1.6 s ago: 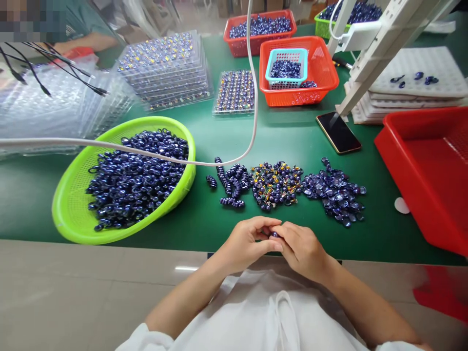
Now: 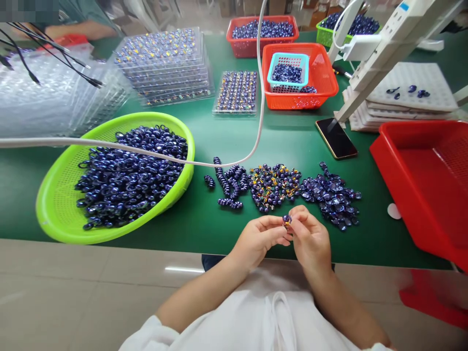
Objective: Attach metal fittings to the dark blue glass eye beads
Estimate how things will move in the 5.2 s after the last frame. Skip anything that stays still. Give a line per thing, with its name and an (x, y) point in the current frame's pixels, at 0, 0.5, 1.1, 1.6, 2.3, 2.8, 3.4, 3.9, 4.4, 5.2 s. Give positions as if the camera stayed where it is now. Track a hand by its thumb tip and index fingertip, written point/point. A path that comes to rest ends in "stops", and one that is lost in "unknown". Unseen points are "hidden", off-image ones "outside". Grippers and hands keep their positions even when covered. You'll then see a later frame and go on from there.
blue bead with gold fitting: (287, 222) (287, 235) (284, 240) (282, 243) (281, 236) (277, 237) (277, 240) (289, 228) (279, 231) (276, 225)
left hand: (290, 230)/(288, 224) (286, 238)/(286, 236) (288, 251)/(284, 257) (243, 207)/(244, 202) (274, 226)/(270, 214) (275, 223)/(274, 214) (275, 226)/(282, 220) (276, 233)/(279, 223) (277, 236)/(287, 225) (277, 230)/(280, 223)
right hand: (291, 220)/(291, 226) (284, 243)/(280, 225) (290, 247)/(286, 252) (286, 238)/(288, 242) (285, 231)/(285, 234) (282, 238)/(280, 239) (284, 241)/(279, 244) (293, 229)/(291, 233) (283, 229)/(284, 233) (277, 224)/(282, 228)

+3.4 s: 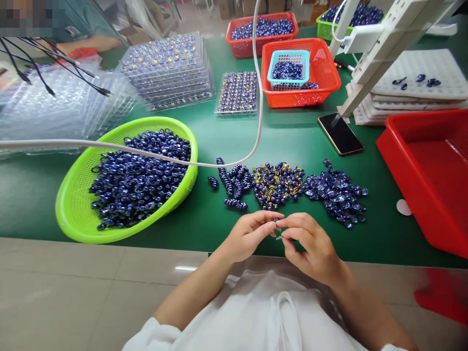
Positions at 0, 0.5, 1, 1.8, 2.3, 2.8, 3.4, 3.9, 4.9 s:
blue bead with gold fitting: (281, 238) (292, 226) (282, 229) (279, 223) (275, 226) (280, 226) (283, 226) (277, 233) (282, 232)
left hand: (277, 224)/(285, 218) (279, 231)/(283, 221) (280, 234)/(290, 223) (280, 228)/(284, 221) (279, 221)/(278, 219) (282, 221)/(285, 219) (285, 226)/(286, 223) (284, 224)/(285, 224) (282, 229)/(287, 223)
right hand: (288, 239)/(283, 242) (296, 227)/(294, 231) (286, 227)/(287, 232) (280, 223)/(286, 226) (294, 226)/(292, 226) (286, 228)/(284, 229) (288, 223)/(288, 226) (291, 239)/(279, 239) (292, 232)/(283, 225)

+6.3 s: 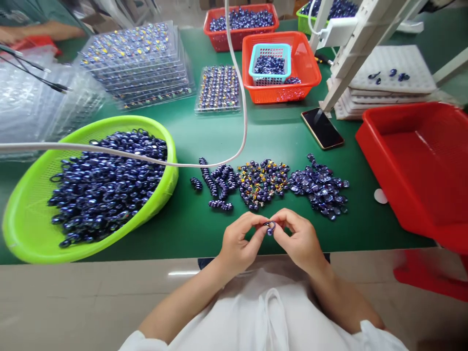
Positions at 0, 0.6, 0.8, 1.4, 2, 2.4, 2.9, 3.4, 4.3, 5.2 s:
blue bead with gold fitting: (270, 229) (278, 227) (273, 224) (266, 227) (261, 223) (263, 223) (267, 223) (270, 233) stops
left hand: (267, 228)/(272, 226) (274, 224)/(276, 221) (271, 220)/(273, 218) (267, 223)/(266, 219) (262, 219)/(261, 214) (264, 219)/(262, 214) (262, 226)/(268, 217) (265, 229)/(269, 227) (269, 223)/(266, 225) (278, 240)/(278, 226)
right hand: (274, 225)/(272, 227) (318, 209)/(317, 208) (313, 213)/(312, 213) (280, 225)/(273, 219) (270, 227)/(269, 222) (269, 223)/(269, 220) (270, 221)/(268, 216) (269, 227)/(265, 220) (274, 225)/(270, 217) (273, 236)/(265, 232)

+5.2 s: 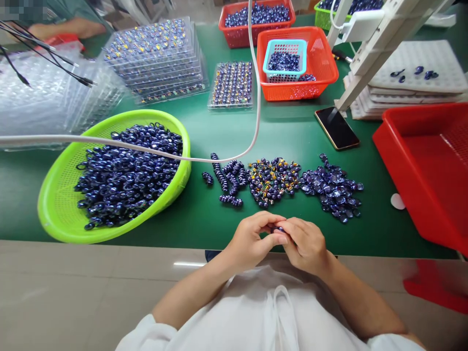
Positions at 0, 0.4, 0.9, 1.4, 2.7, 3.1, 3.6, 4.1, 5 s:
blue bead with gold fitting: (279, 230) (262, 230) (138, 173) (254, 224) hidden hidden hidden hidden hidden
blue bead with gold fitting: hidden hidden hidden hidden hidden hidden hidden (286, 205) (279, 239)
bunch of blue and gold fittings: hidden hidden hidden hidden (264, 197) (264, 205) (278, 207) (279, 207) (283, 202)
left hand: (288, 238)/(288, 224) (271, 242)/(268, 215) (153, 173)/(132, 164) (256, 228)/(254, 210) (186, 193)/(179, 180) (247, 212)/(249, 199) (275, 218)/(280, 205) (277, 217)/(280, 202) (280, 241)/(279, 237)
right hand: (282, 234)/(275, 230) (269, 237)/(257, 221) (284, 207)/(275, 199) (273, 227)/(264, 218) (288, 201)/(277, 190) (280, 211)/(266, 202) (284, 214)/(280, 207) (294, 210)/(288, 209) (278, 246)/(270, 234)

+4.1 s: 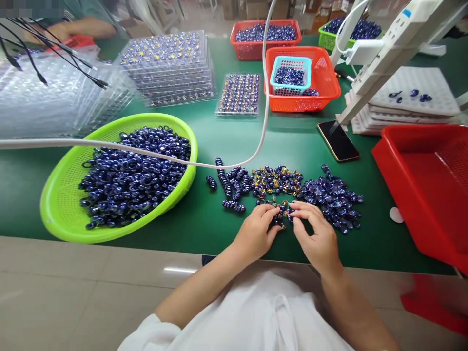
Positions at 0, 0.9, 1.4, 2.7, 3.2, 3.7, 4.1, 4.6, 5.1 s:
blue bead with gold fitting: (289, 214) (282, 247) (280, 242) (280, 234) (276, 239) (282, 229) (282, 231) (279, 227) (275, 225)
dark blue oval shell: hidden hidden hidden (257, 219) (275, 218) hidden hidden hidden hidden
left hand: (278, 225)/(283, 210) (283, 250)/(282, 245) (280, 245)/(280, 241) (260, 223)/(259, 219) (276, 225)/(276, 217) (280, 235)/(283, 229) (280, 235)/(286, 229) (279, 232)/(282, 226) (276, 222)/(273, 220)
right hand: (296, 218)/(290, 217) (280, 255)/(273, 241) (288, 241)/(277, 237) (286, 235)/(283, 236) (284, 243)/(280, 243) (286, 230)/(286, 234) (286, 230)/(286, 236) (281, 225)/(285, 232) (288, 230)/(284, 231)

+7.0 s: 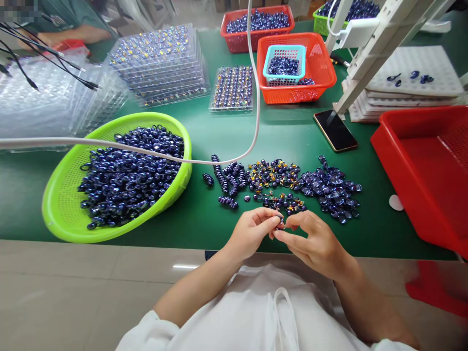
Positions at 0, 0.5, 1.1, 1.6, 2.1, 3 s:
left hand: (284, 219)/(283, 219) (281, 216)/(281, 215) (279, 221)/(280, 220) (278, 223)/(282, 220) (277, 223)/(282, 217) (278, 228)/(284, 222)
right hand: (288, 235)/(275, 235) (289, 234)/(280, 228) (290, 232)/(282, 227) (289, 230)/(283, 228) (287, 228)/(280, 226) (288, 231)/(284, 231)

